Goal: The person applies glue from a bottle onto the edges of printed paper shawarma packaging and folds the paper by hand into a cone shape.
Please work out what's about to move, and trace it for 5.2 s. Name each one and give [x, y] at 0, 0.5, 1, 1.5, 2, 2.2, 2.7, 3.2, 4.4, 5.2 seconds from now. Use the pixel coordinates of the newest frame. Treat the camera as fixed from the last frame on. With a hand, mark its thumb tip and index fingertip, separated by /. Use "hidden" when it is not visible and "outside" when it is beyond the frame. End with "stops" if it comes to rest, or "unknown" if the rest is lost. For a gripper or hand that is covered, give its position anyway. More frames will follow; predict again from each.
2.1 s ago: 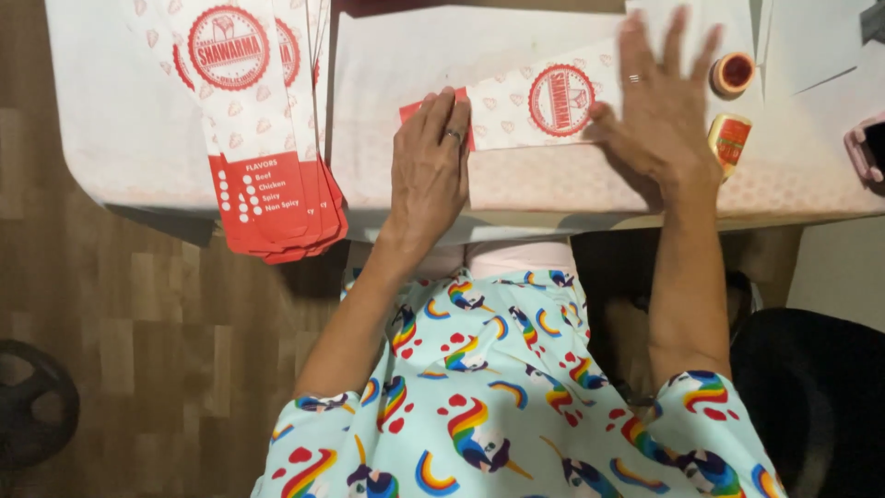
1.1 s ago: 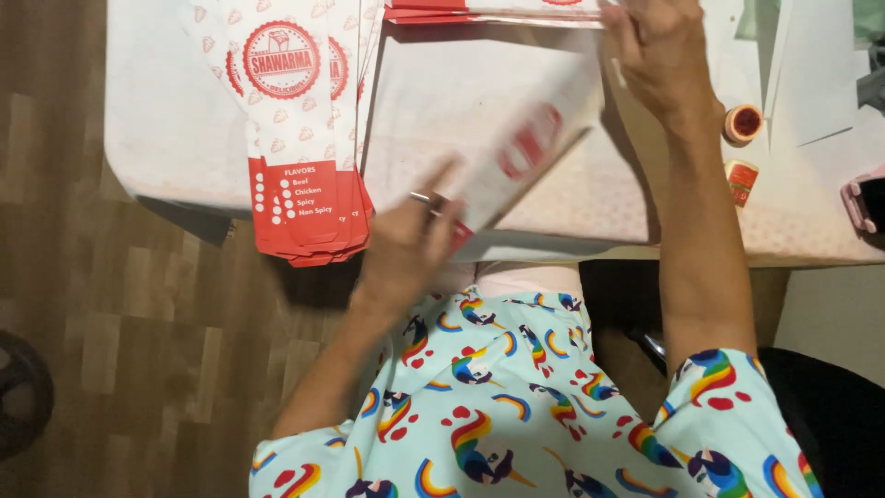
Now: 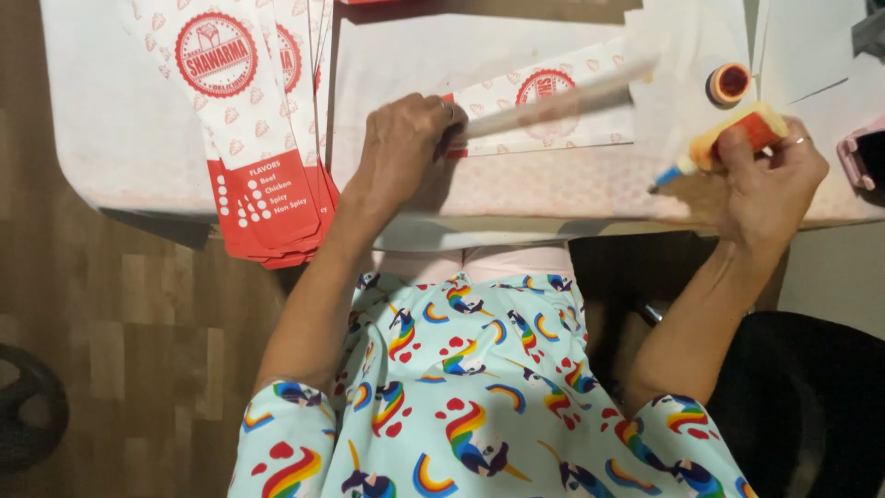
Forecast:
glue bottle with blue nozzle: [727, 144] [607, 132] [704, 132] [559, 139] [500, 129] [676, 130] [714, 154] stops
red and white shawarma wrapper: [526, 111] [526, 110] [529, 110] [520, 109] [515, 94] [512, 111] stops
left hand: [439, 132]/[451, 135] [452, 107]/[447, 102] [435, 108]/[444, 109] [446, 95]/[447, 102] [456, 121]/[465, 115] [466, 149]/[446, 164] [473, 158]/[467, 161] [457, 152]/[456, 154] [508, 126]/[533, 66] [507, 189]/[499, 135]
right hand: [727, 122]/[742, 129] [593, 130]/[622, 115] [693, 123]/[723, 121] [554, 133]/[578, 121] [508, 123]/[523, 104] [697, 110]/[732, 108] [529, 148]/[526, 135] [543, 144]/[543, 143] [530, 143]/[533, 60] [520, 224]/[541, 124]

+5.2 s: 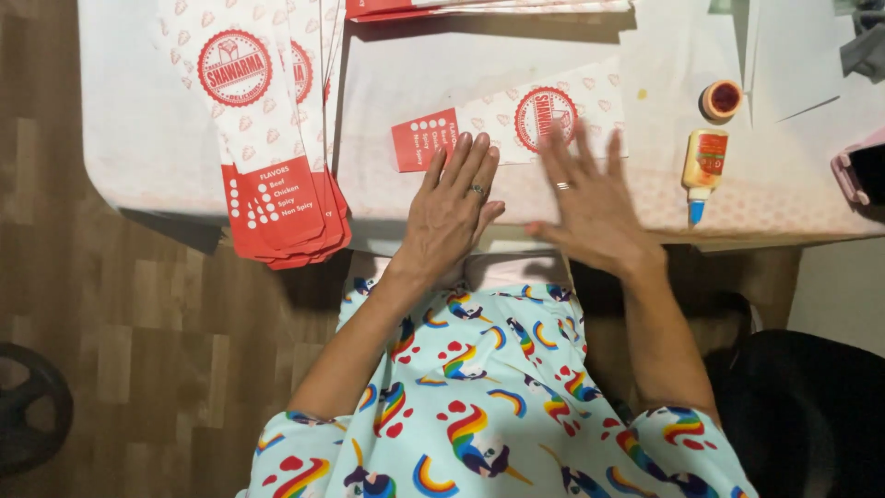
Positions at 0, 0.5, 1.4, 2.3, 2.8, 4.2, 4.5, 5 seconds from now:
glue bottle with blue nozzle: [704, 169] [704, 169] hidden [603, 164] [707, 175] [603, 148] [700, 169] [700, 167]
red and white shawarma wrapper: [510, 126] [480, 163] [272, 135] stops
red and white shawarma wrapper: hidden outside [519, 139] [529, 139] [529, 140] [522, 137] stops
left hand: [506, 200]/[498, 148] [436, 198]/[415, 148] [470, 171]/[467, 157] [453, 129]/[449, 130] [453, 127]/[451, 130] [462, 170]/[463, 164] [462, 164]/[457, 178] [467, 169]/[467, 174]
right hand: [518, 233]/[538, 138] [626, 8]/outside [663, 145]/[657, 122] [599, 167]/[626, 150] [711, 169]/[742, 171] [618, 151]/[652, 120] [729, 148]/[739, 128] [579, 168]/[581, 173]

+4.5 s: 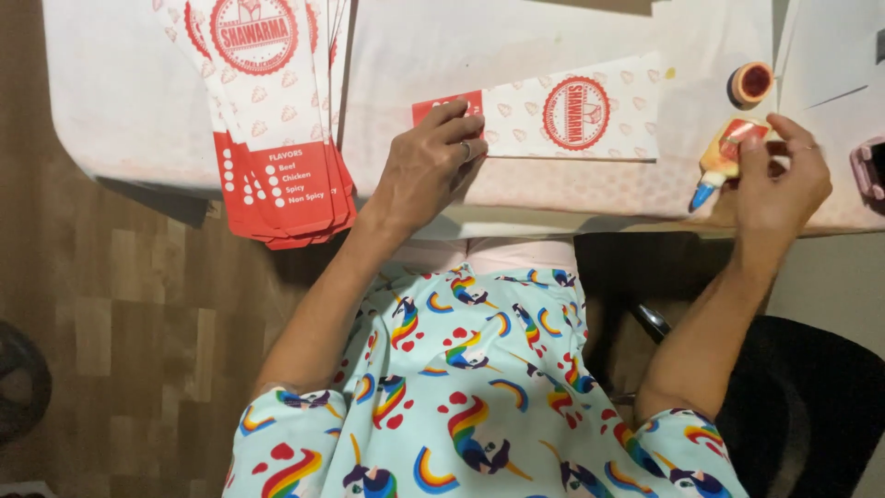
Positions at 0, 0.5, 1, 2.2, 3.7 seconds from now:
red and white shawarma wrapper: [539, 118] [541, 118] [538, 117] [542, 116] [289, 94]
left hand: [480, 141]/[474, 155] [485, 146]/[484, 152] [484, 170]/[483, 148] [489, 172]/[501, 125] [499, 164]/[488, 151]
right hand: [758, 135]/[771, 114] [603, 150]/[605, 156] [559, 123]/[557, 109] [497, 224]/[513, 118] [712, 135]/[715, 112]

